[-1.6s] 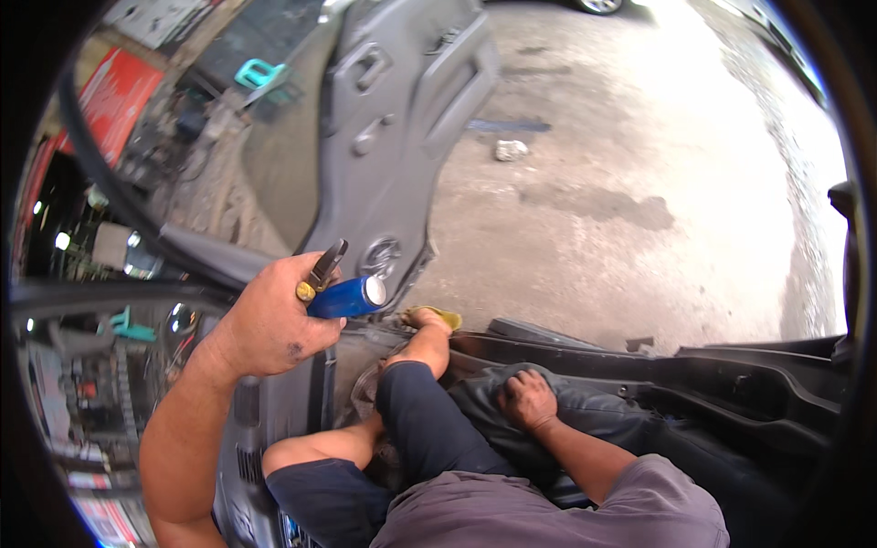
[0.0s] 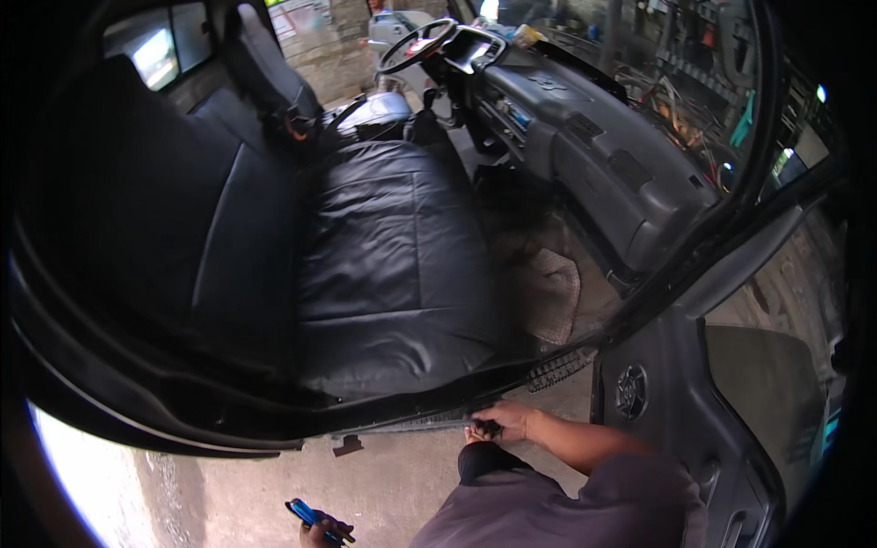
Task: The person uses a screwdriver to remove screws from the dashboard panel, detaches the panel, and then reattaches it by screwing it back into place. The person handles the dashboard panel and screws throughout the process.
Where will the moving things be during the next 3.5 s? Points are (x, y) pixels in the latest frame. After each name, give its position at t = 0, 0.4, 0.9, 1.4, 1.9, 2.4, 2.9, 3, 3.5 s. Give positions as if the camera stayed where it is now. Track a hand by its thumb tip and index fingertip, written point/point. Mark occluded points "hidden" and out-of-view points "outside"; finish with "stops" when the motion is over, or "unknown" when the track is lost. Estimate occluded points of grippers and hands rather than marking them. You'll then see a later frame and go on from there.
blue screwdriver and small pliers bunch: (315, 521) (416, 301) (434, 237) (441, 237) (441, 235) (461, 241) (444, 230) (444, 229) (424, 223)
yellow-handled wire stripper pliers: hidden (523, 247) (521, 264) (512, 232) (446, 227) (465, 241) (446, 228) (445, 229) (435, 218)
red circuit tester with wire: hidden (365, 126) (365, 126) (365, 126) (365, 126) (374, 128) outside outside (505, 178)
left hand: (332, 526)/(334, 527) (416, 289)/(419, 294) (431, 231)/(440, 234) (435, 230)/(452, 228) (442, 233)/(461, 225) (458, 243)/(480, 236) (443, 231)/(462, 220) (442, 229)/(462, 217) (420, 219)/(441, 217)
right hand: (466, 423)/(460, 428) (517, 293)/(515, 301) (511, 265)/(529, 272) (508, 244)/(507, 252) (420, 143)/(422, 154) (386, 123)/(388, 120) (484, 2)/(491, 7) outside/(509, 7) (507, 197)/(512, 212)

